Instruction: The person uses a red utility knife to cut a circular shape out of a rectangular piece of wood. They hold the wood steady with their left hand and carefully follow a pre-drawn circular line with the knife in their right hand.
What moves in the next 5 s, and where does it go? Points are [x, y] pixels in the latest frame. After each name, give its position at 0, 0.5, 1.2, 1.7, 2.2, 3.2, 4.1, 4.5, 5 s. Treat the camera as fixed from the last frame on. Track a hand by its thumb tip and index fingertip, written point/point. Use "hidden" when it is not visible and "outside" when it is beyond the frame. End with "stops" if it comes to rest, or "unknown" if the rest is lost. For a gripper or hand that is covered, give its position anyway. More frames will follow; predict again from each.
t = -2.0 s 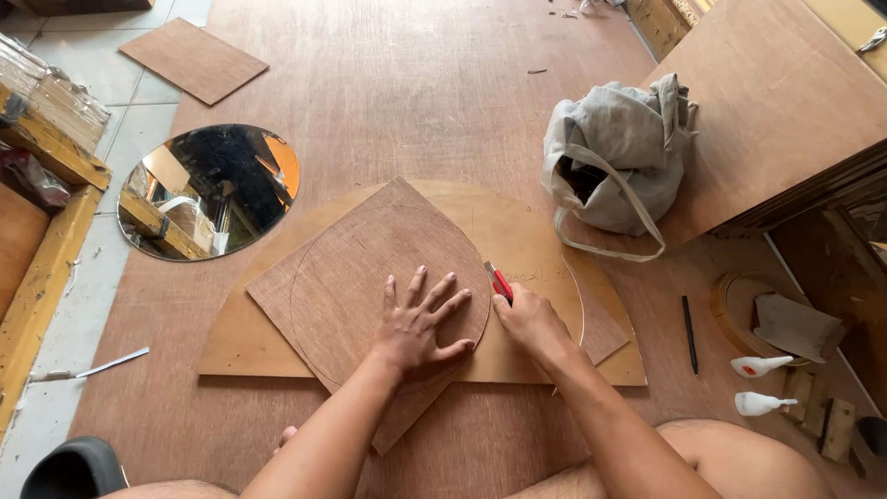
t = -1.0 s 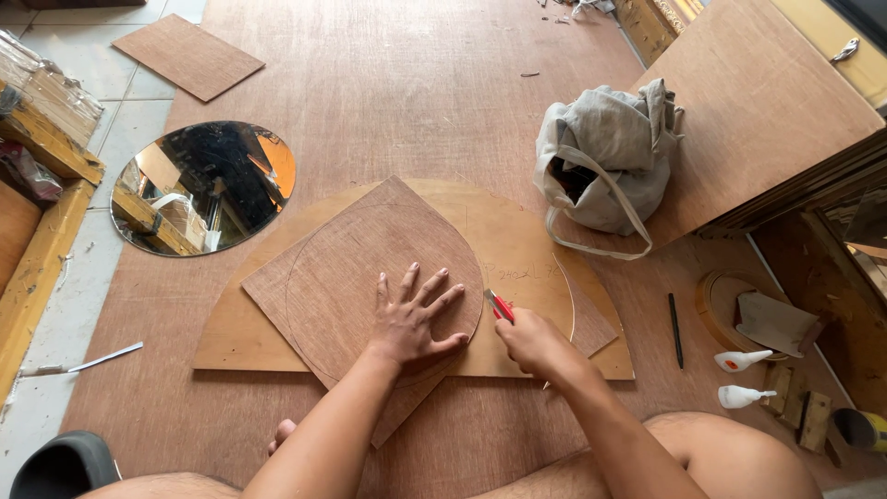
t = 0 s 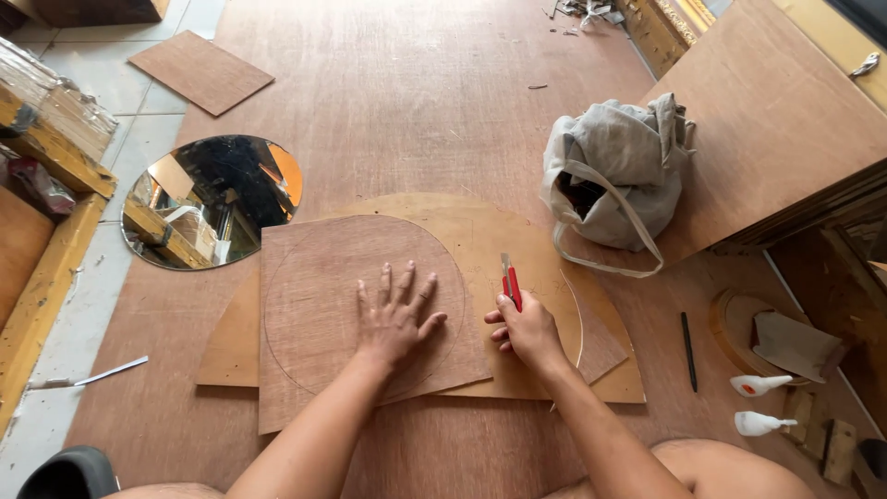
red utility knife: [511, 286] [473, 269] [467, 273] [467, 274] [470, 280] [472, 290] [474, 301] [476, 289] [473, 277]
left hand: [442, 314]/[435, 278] [447, 343]/[444, 295] [447, 339]/[446, 295] [447, 336]/[446, 298] [447, 336]/[447, 298] [447, 337]/[446, 297] [448, 337]/[439, 297] [453, 336]/[442, 290] [449, 343]/[445, 291]
right hand: [502, 297]/[500, 300] [473, 282]/[480, 289] [469, 286]/[479, 290] [466, 291]/[477, 295] [468, 298]/[480, 302] [473, 304]/[484, 309] [467, 322]/[482, 330] [479, 305]/[491, 308] [473, 294]/[485, 297]

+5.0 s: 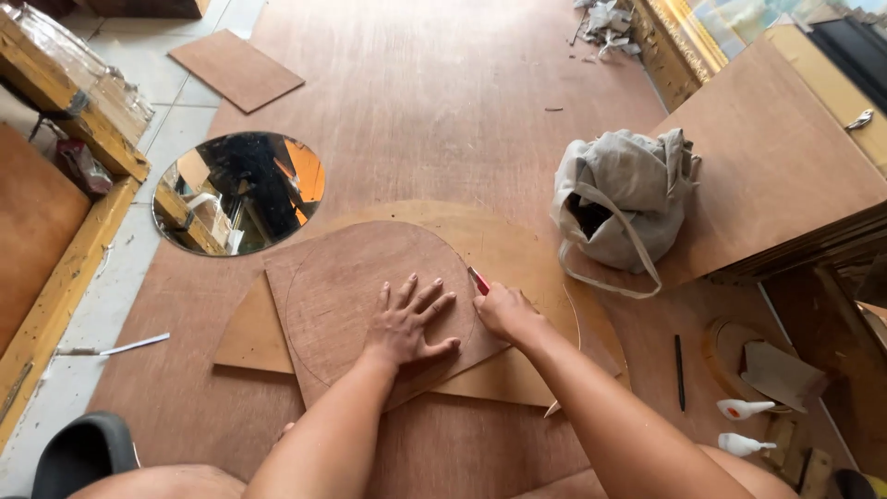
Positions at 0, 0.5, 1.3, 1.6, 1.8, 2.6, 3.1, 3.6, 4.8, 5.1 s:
right hand: [481, 300]/[491, 304] [484, 307]/[495, 312] [486, 314]/[496, 318] [484, 299]/[493, 304] [481, 301]/[493, 308] [482, 303]/[490, 302] [481, 308]/[493, 310] [483, 318]/[491, 322] [488, 309]/[498, 313] [486, 317]/[498, 323]

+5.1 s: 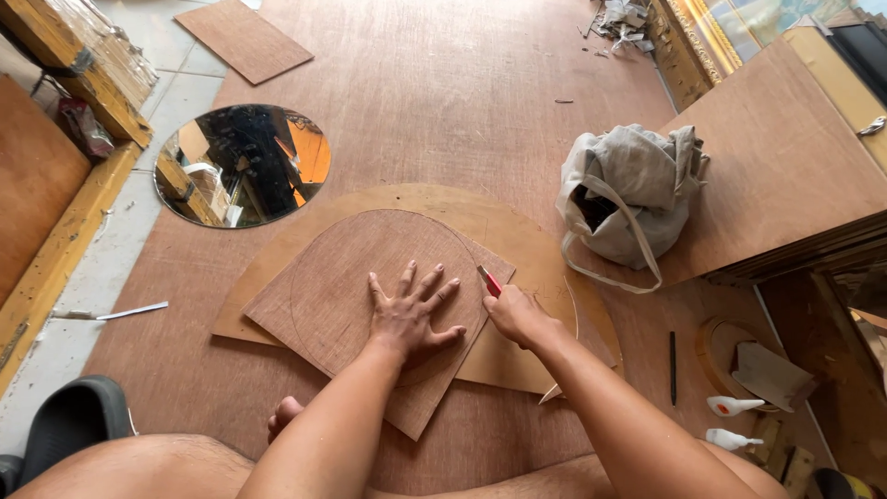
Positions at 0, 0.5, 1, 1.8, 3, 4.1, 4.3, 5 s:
red utility knife: [492, 284] [494, 293] [493, 285] [500, 302] [498, 299] [498, 306] [494, 292] [496, 304]
right hand: [486, 305]/[497, 312] [490, 309]/[496, 317] [493, 306]/[500, 308] [490, 328]/[508, 300] [488, 309]/[511, 292] [492, 326]/[508, 324] [498, 310]/[509, 307] [494, 343]/[516, 323]

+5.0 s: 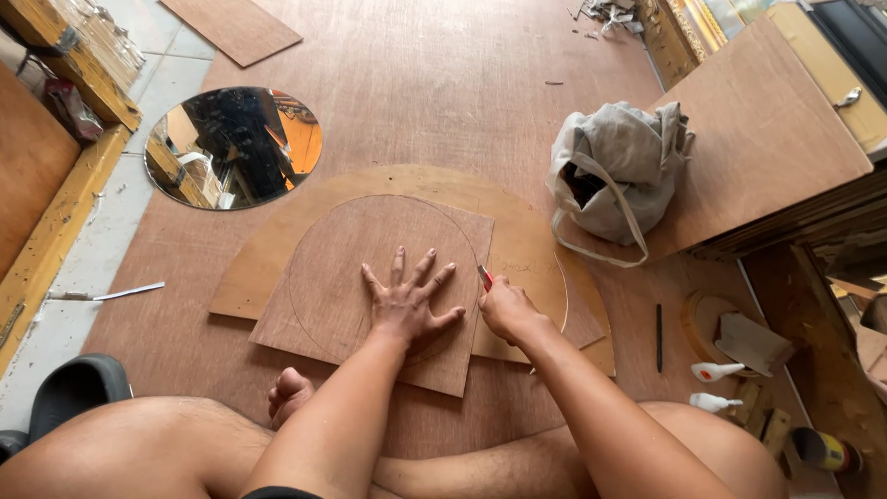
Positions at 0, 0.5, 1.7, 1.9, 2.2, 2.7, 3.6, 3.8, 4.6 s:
plywood piece with drawn circle: [384, 281] [382, 284] [381, 286] [371, 287] [374, 283] [394, 271] [394, 269] [394, 259] [379, 252]
red utility knife: [486, 280] [485, 290] [489, 298] [488, 306] [501, 318] [513, 310] [510, 258] [493, 225] [474, 224]
left hand: [458, 311]/[451, 269] [456, 312]/[452, 269] [458, 303]/[448, 266] [455, 295]/[442, 259] [458, 298]/[443, 256] [439, 329]/[452, 283] [452, 333]/[450, 279] [428, 337]/[448, 283] [441, 329]/[443, 269]
right hand: [485, 317]/[507, 298] [478, 312]/[497, 307] [491, 317]/[505, 313] [493, 324]/[502, 316] [505, 333]/[509, 333] [522, 325]/[513, 331] [500, 269]/[501, 266] [489, 237]/[490, 237] [472, 236]/[481, 240]

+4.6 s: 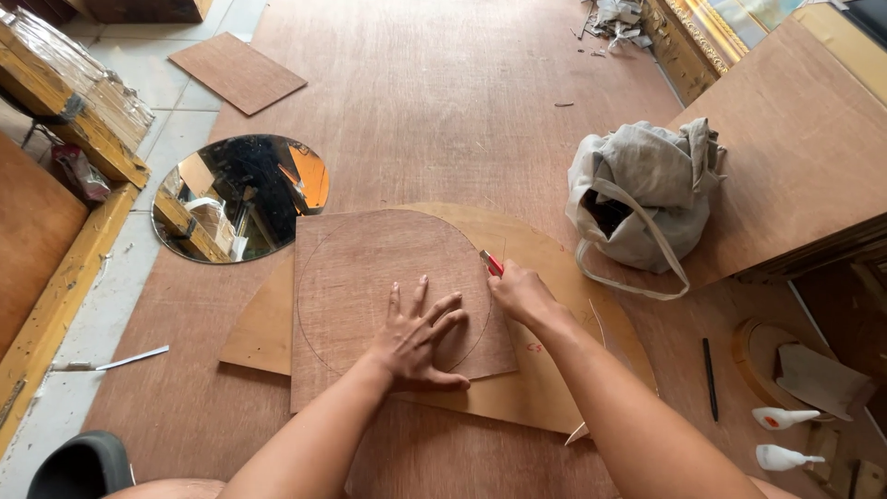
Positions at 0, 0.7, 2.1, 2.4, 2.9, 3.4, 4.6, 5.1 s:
plywood piece with drawn circle: [392, 304] [392, 304] [405, 314] [407, 311] [409, 313] [413, 321] [419, 325] [420, 325]
red utility knife: [493, 265] [496, 276] [504, 274] [508, 275] [517, 295] [512, 280] [520, 283] [528, 296]
left hand: [464, 387]/[463, 318] [465, 381]/[467, 315] [481, 391]/[485, 315] [483, 378]/[485, 313] [484, 377]/[487, 313] [495, 382]/[490, 318] [505, 372]/[494, 314] [504, 372]/[496, 316]
right hand: [491, 279]/[502, 281] [501, 297]/[511, 293] [507, 288]/[522, 286] [511, 294]/[523, 290] [519, 315]/[533, 312] [518, 293]/[528, 291] [525, 301]/[531, 300] [526, 321]/[536, 319]

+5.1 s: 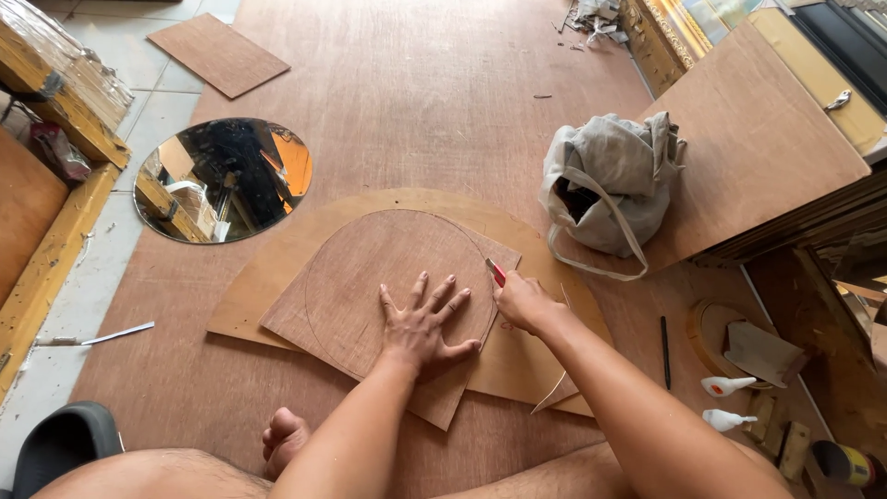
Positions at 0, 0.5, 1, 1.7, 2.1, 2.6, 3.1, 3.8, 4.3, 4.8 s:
plywood piece with drawn circle: [396, 301] [394, 303] [394, 302] [399, 304] [396, 306] [392, 303] [392, 304] [389, 304] [389, 291] [427, 286]
red utility knife: [498, 274] [494, 271] [498, 285] [501, 290] [502, 309] [499, 299] [500, 318] [560, 312] [546, 291] [549, 297]
left hand: [474, 344]/[468, 294] [476, 352]/[473, 300] [472, 343]/[469, 298] [470, 348]/[470, 306] [468, 348]/[470, 308] [472, 336]/[465, 296] [472, 335]/[465, 297] [456, 368]/[456, 316] [445, 395]/[459, 310] [486, 385]/[497, 304]
right hand: [495, 297]/[505, 296] [499, 291]/[510, 292] [499, 297]/[507, 304] [500, 307]/[510, 310] [505, 325]/[512, 326] [501, 318]/[511, 319] [499, 342]/[511, 340] [541, 316]/[542, 322] [513, 287]/[524, 294] [526, 271]/[531, 280]

